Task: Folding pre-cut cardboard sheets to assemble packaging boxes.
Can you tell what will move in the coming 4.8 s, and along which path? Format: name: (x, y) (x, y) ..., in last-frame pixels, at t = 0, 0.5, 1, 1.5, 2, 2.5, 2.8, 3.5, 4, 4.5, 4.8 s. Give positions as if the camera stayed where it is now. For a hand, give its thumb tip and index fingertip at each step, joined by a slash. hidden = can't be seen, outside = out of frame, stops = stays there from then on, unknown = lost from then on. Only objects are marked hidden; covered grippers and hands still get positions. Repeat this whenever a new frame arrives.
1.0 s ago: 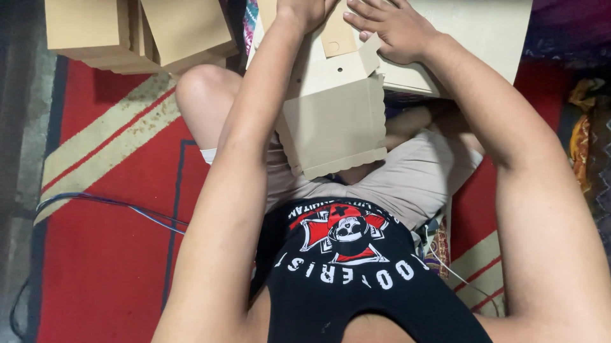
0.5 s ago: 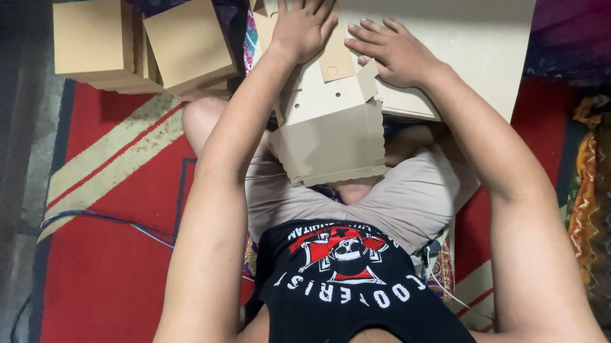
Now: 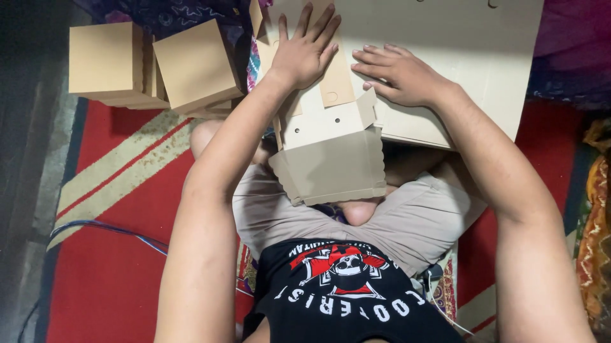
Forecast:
partly folded cardboard box blank: (317, 98) (318, 98) (314, 94) (325, 106) (345, 105) (372, 111) (384, 109) (410, 98) (413, 98) (424, 104) (426, 104)
left hand: (337, 46)/(338, 16) (337, 44)/(338, 14) (337, 42)/(338, 12) (350, 51)/(356, 26) (373, 55)/(382, 31) (417, 66)/(430, 39) (432, 65)/(452, 42) (468, 51)/(490, 32) (468, 51)/(491, 33) (485, 58)/(509, 38) (491, 60)/(516, 41)
right hand: (368, 85)/(352, 66) (444, 59)/(440, 45) (452, 51)/(447, 37) (367, 76)/(355, 55) (388, 71)/(379, 63) (419, 79)/(420, 70) (436, 78)/(440, 75) (463, 76)/(473, 73) (465, 80)/(469, 73) (490, 72)/(496, 66) (500, 71)/(519, 55)

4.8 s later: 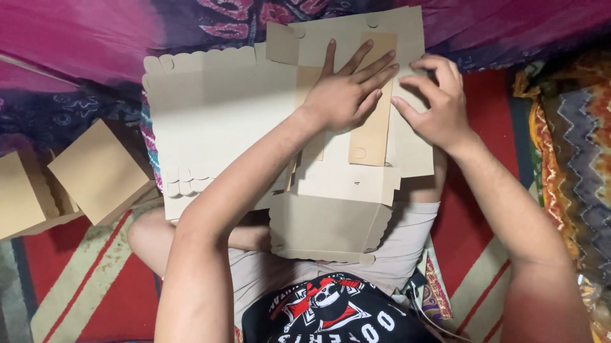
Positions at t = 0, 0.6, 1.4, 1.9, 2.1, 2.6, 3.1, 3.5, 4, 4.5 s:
partly folded cardboard box blank: (337, 151) (341, 150) (344, 160) (338, 157) (328, 159) (306, 174) (293, 182) (287, 183) stops
left hand: (380, 93)/(397, 66) (388, 94)/(404, 68) (388, 100)/(405, 74) (382, 104)/(398, 77) (367, 105)/(379, 75) (329, 113)/(335, 83) (305, 127)/(307, 94) (294, 129)/(296, 95) stops
right hand: (393, 99)/(404, 81) (421, 75)/(430, 47) (400, 75)/(405, 51) (441, 54)/(434, 39) (380, 90)/(369, 64) (332, 161)/(328, 89) (323, 166)/(309, 118) (314, 165)/(299, 120) (313, 165)/(297, 120) (308, 157)/(292, 112)

